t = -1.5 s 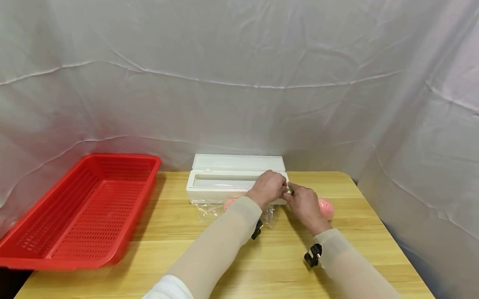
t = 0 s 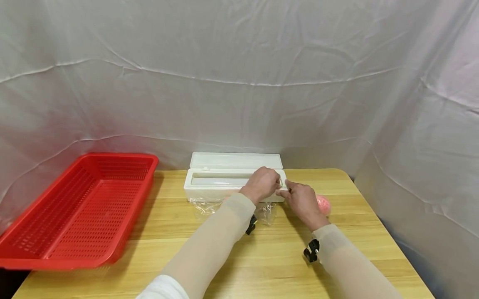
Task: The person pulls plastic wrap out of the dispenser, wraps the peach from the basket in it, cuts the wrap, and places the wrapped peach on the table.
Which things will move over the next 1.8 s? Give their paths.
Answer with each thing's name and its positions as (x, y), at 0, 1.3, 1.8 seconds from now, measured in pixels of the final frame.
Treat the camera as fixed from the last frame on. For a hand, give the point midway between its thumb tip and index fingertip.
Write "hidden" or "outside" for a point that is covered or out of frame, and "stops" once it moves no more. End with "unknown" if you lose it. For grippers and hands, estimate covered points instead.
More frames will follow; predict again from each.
small green slide cutter: (279, 187) (255, 186) (249, 185)
left hand: (280, 186) (258, 187) (251, 186)

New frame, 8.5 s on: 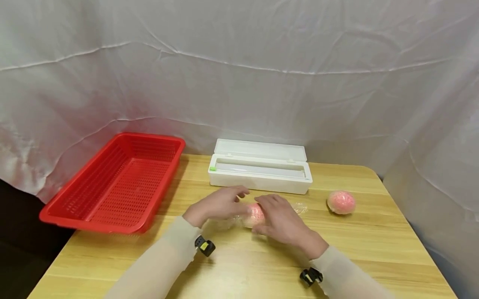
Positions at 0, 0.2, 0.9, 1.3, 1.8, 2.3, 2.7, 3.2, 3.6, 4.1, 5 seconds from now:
clear plastic wrap sheet: (249, 215) (248, 215) (249, 212) (250, 212) (249, 212) (254, 213) (252, 219) (257, 206) (259, 204) (264, 209) (265, 211)
left hand: (250, 201) (226, 198) (213, 198) (215, 195) (212, 202) (258, 209) (257, 218) (253, 212) (257, 207) (264, 214) (268, 218)
right hand: (256, 212) (252, 214) (253, 214) (254, 215) (253, 216) (258, 217) (257, 219) (282, 192) (280, 189) (284, 178) (268, 192)

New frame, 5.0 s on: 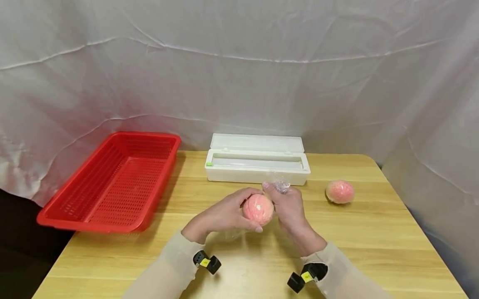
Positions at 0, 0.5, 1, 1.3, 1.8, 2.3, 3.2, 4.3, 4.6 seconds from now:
pink peach: (258, 210) (259, 214) (260, 216) (262, 207) (261, 209) (259, 212) (252, 205) (255, 202) (254, 200)
clear plastic wrap sheet: (263, 205) (263, 209) (264, 210) (267, 203) (265, 204) (262, 207) (255, 197) (257, 193) (256, 189)
left hand: (265, 212) (263, 217) (263, 218) (261, 207) (270, 209) (267, 211) (258, 195) (251, 180) (252, 178)
right hand: (265, 185) (265, 193) (269, 194) (277, 190) (271, 196) (268, 198) (266, 193) (259, 184) (259, 191)

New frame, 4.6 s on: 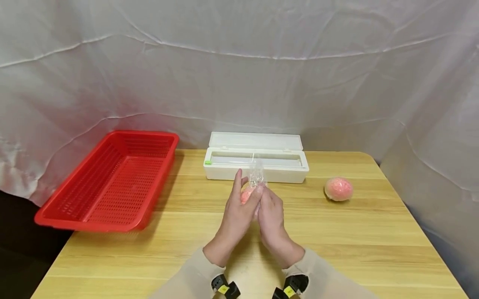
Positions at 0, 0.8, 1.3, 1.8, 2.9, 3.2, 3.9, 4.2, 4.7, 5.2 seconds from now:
pink peach: (252, 199) (247, 194) (252, 196) (254, 200) (254, 202) (253, 204) (257, 219) (252, 216) (252, 215) (248, 213)
clear plastic wrap sheet: (254, 187) (247, 190) (251, 191) (252, 188) (255, 191) (255, 195) (261, 209) (258, 205) (257, 205) (252, 206)
left hand: (251, 176) (244, 175) (250, 175) (244, 176) (258, 184) (261, 188) (268, 211) (262, 207) (262, 205) (258, 202)
right hand: (257, 189) (250, 186) (257, 184) (253, 186) (257, 185) (254, 187) (272, 175) (277, 171) (259, 191) (257, 193)

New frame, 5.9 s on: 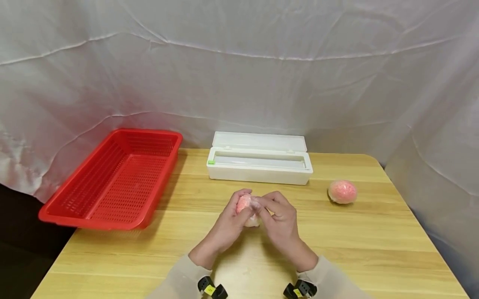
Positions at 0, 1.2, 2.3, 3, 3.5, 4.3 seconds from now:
pink peach: (249, 210) (250, 213) (258, 205) (259, 204) (260, 202) (263, 203)
clear plastic wrap sheet: (251, 207) (252, 212) (258, 199) (259, 199) (262, 199) (263, 201)
left hand: (255, 200) (256, 204) (259, 190) (260, 189) (255, 184) (261, 187)
right hand: (255, 201) (258, 186) (261, 189) (264, 188) (260, 188) (271, 189)

